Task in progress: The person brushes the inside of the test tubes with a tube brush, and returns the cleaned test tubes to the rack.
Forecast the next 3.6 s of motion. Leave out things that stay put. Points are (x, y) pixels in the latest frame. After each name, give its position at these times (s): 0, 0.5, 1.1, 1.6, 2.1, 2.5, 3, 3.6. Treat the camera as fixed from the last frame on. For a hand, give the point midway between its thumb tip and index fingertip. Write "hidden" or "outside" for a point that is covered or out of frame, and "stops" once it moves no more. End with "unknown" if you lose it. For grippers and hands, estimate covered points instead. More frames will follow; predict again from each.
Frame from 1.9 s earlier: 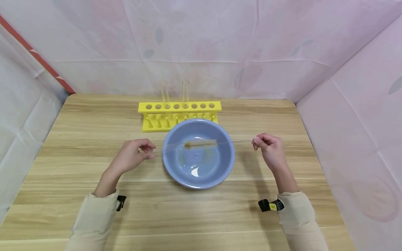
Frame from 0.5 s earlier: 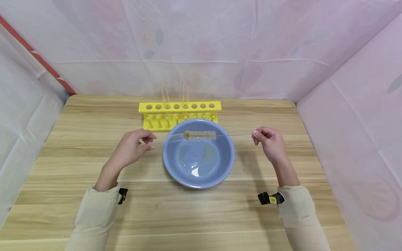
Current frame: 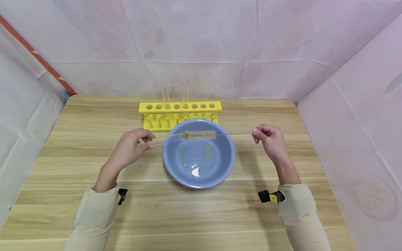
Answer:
clear glass test tube: (153, 139) (152, 140) (152, 143) (171, 145) (162, 142) (164, 143) (176, 143) (179, 140)
wire tube brush with tan bristles: (215, 135) (214, 136) (214, 138) (211, 141) (207, 138) (199, 138) (183, 143) (185, 140)
left hand: (158, 144) (158, 145) (158, 146) (162, 148) (164, 146) (171, 147) (185, 147) (187, 144)
right hand: (261, 133) (260, 132) (258, 133) (255, 135) (251, 134) (243, 133) (220, 139) (221, 134)

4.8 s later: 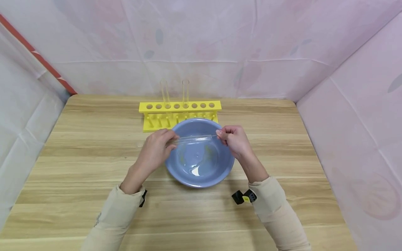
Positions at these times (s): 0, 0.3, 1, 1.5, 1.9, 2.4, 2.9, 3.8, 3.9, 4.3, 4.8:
clear glass test tube: hidden (175, 142) (171, 143) (167, 143) (166, 144) (165, 145) stops
wire tube brush with tan bristles: hidden (185, 140) (185, 140) (186, 140) (188, 140) (190, 140) (193, 141) (195, 143) stops

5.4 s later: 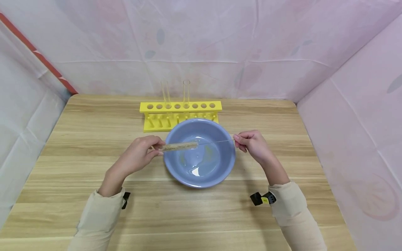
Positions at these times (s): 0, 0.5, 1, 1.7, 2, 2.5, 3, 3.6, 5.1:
wire tube brush with tan bristles: (198, 144) (203, 144) (204, 143) (207, 144) (210, 143) (211, 143) (215, 142) (217, 145) (219, 146)
left hand: (169, 153) (169, 152) (169, 153) (168, 152) (168, 154) (166, 154) (165, 154) (162, 154) (159, 156)
right hand: (242, 142) (247, 142) (248, 139) (252, 140) (254, 139) (257, 140) (260, 139) (263, 143) (263, 146)

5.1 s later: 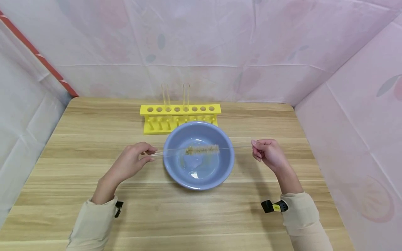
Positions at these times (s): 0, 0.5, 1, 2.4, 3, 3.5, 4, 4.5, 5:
clear glass test tube: (165, 153) (169, 153) (165, 146) (178, 144) (175, 145) (169, 148) (166, 149) stops
wire tube brush with tan bristles: (218, 149) (210, 150) (198, 142) (185, 143) (187, 143) (192, 143) (196, 144) (200, 146) (202, 145)
left hand: (159, 158) (163, 157) (171, 150) (183, 149) (181, 149) (176, 152) (174, 154) (171, 154) (169, 157)
right hand: (262, 148) (252, 146) (237, 141) (225, 140) (229, 141) (235, 140) (241, 140) (245, 141) (248, 139)

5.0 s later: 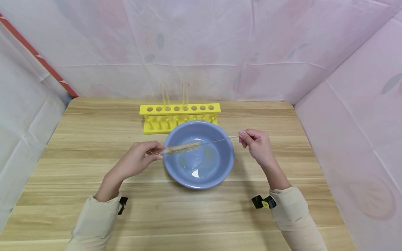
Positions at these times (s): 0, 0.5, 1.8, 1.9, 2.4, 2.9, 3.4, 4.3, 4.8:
clear glass test tube: (166, 151) (166, 151) (162, 150) (162, 150) (162, 150) (160, 150) (168, 150) (179, 147) (180, 149)
wire tube brush with tan bristles: (201, 144) (208, 145) (225, 144) (224, 144) (220, 145) (217, 145) (205, 147) (184, 146) (186, 147)
left hand: (168, 156) (166, 156) (158, 156) (159, 156) (159, 157) (158, 156) (165, 155) (184, 151) (183, 154)
right hand: (247, 138) (254, 140) (272, 141) (270, 141) (264, 142) (262, 142) (248, 143) (222, 143) (224, 143)

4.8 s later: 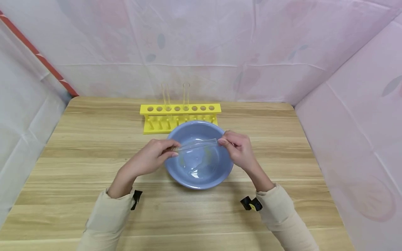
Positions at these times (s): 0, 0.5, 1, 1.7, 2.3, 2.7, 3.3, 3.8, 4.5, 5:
clear glass test tube: (181, 149) (179, 150) (176, 147) (173, 150) (170, 149) (168, 149) stops
wire tube brush with tan bristles: (187, 147) (186, 148) (186, 146) (188, 147) (191, 146) (192, 146) (196, 146) (199, 147) (203, 146) (209, 146)
left hand: (184, 154) (183, 155) (180, 151) (178, 154) (175, 153) (173, 153) (169, 157) (166, 157) stops
right hand: (225, 144) (226, 146) (228, 143) (229, 143) (234, 141) (236, 142) (241, 139) (245, 141) (250, 138) (255, 140)

